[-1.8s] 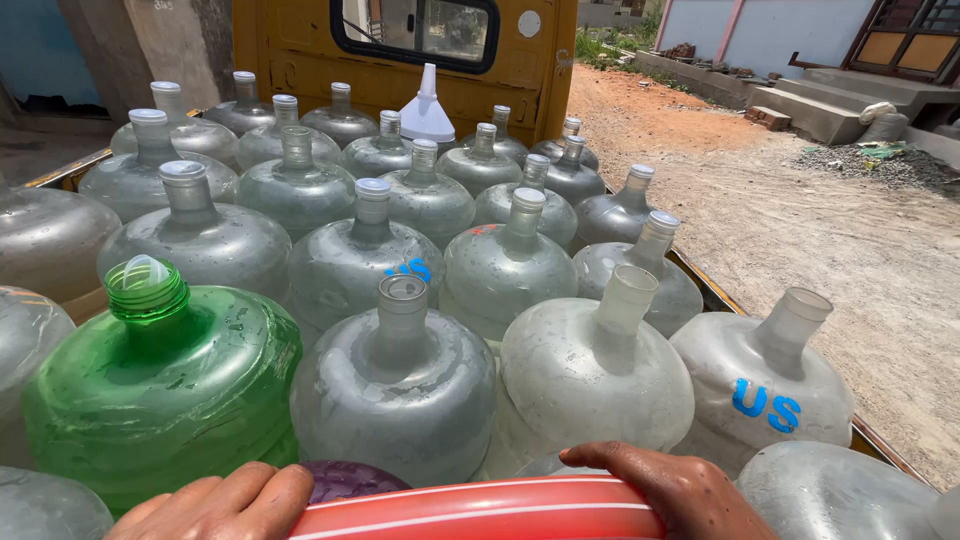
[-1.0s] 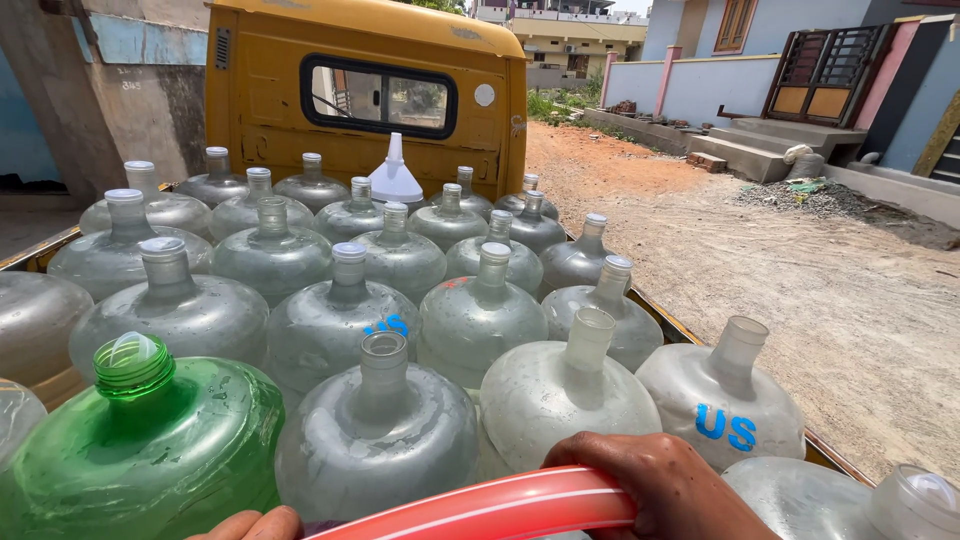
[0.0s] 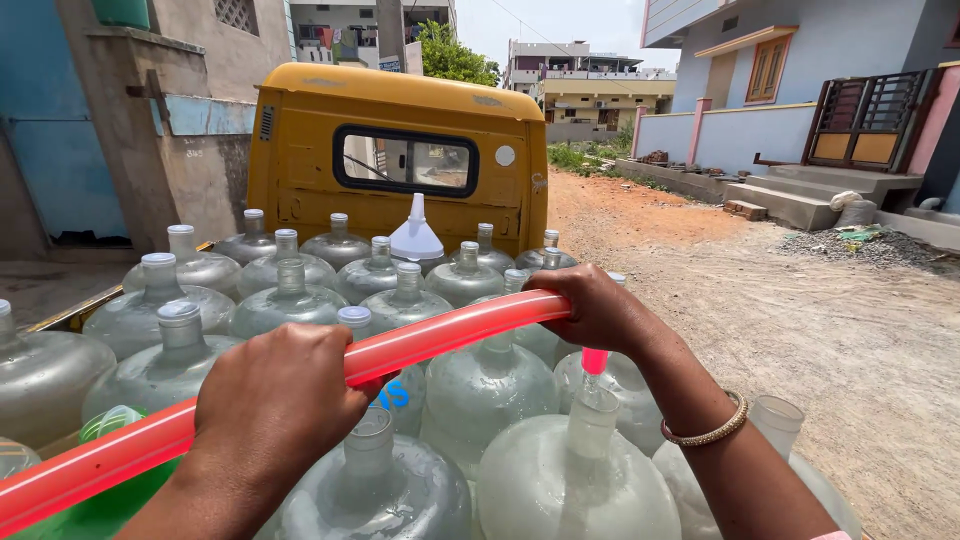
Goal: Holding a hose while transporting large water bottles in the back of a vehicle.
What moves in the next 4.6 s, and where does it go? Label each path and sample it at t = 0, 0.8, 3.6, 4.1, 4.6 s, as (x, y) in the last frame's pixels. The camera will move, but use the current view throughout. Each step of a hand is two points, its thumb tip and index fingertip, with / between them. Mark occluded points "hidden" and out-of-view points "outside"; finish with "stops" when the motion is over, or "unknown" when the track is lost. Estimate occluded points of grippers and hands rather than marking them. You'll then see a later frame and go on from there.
red water hose: (405, 345) (48, 494) (510, 460) (426, 444) (447, 397)
left hand: (375, 380)/(334, 368) (387, 369)/(348, 349) unknown
right hand: (538, 325)/(525, 307) (315, 431)/(312, 417) (615, 396)/(628, 393) (589, 365)/(597, 363) (565, 357)/(575, 356)

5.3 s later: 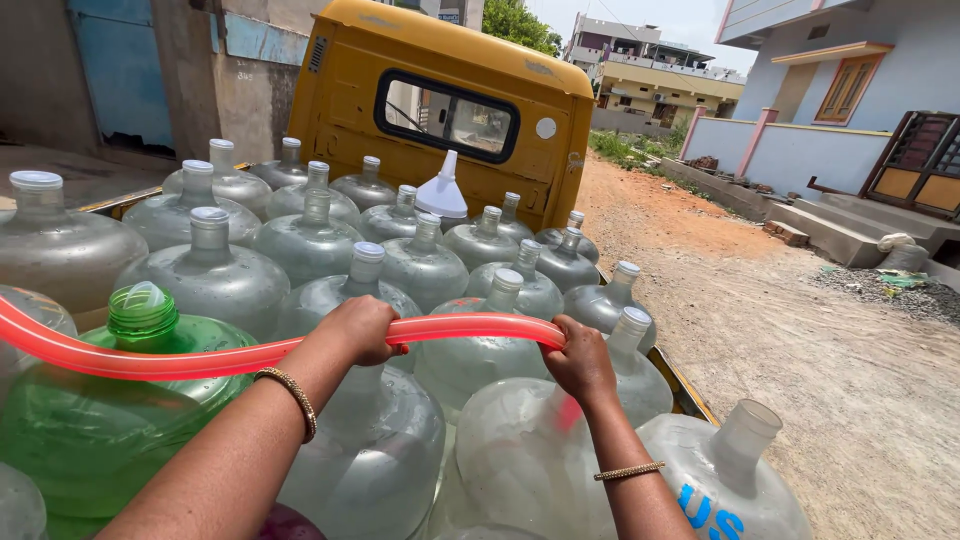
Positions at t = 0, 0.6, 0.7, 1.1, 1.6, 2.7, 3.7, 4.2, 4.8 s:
red water hose: (420, 328) (306, 350) (305, 351) (311, 344) (331, 349) (336, 356) (336, 354) (340, 354) (348, 360)
left hand: (403, 356)/(390, 338) (396, 346)/(394, 335) (397, 345)/(394, 335) (405, 335)/(402, 328) (429, 345)/(420, 325) (442, 348)/(439, 343) (444, 350)/(442, 340) stops
right hand: (543, 337)/(549, 332) (543, 337)/(551, 334) (543, 337)/(552, 336) (540, 337)/(555, 337) (538, 342)/(552, 344) (553, 350)/(569, 348) (559, 349)/(574, 345) (558, 348)/(569, 345) (558, 353)/(574, 351)

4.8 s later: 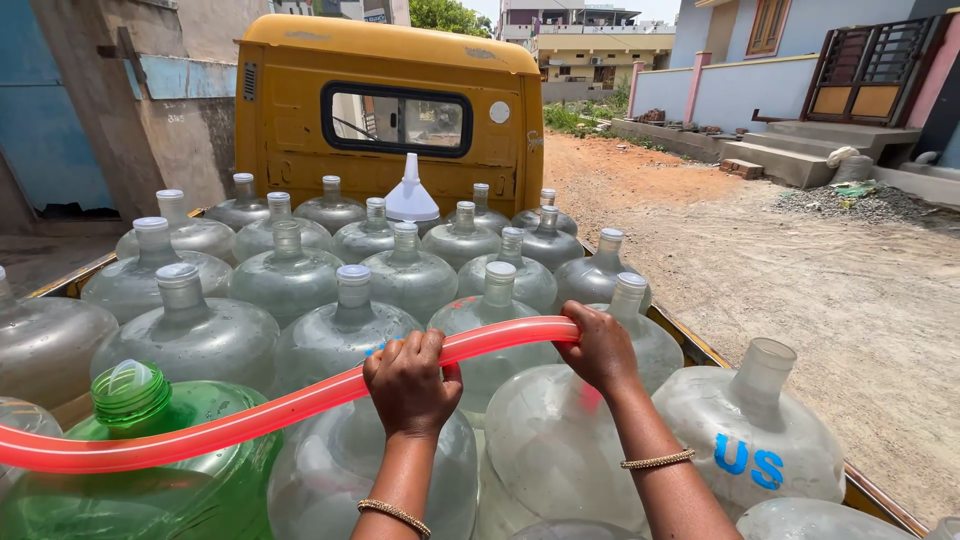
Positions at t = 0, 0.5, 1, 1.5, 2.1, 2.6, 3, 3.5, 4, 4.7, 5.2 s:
red water hose: (342, 387) (341, 386) (341, 385) (340, 387) (339, 387) (338, 388) (337, 387) (329, 366) stops
left hand: (439, 361)/(437, 342) (438, 360)/(437, 343) (438, 361)/(435, 343) (436, 360)/(433, 344) (436, 359)/(433, 343) (434, 358)/(432, 345) (433, 362)/(430, 345) (423, 346)/(429, 326) (422, 342)/(417, 315) (424, 344)/(415, 347) (420, 347)/(415, 349)

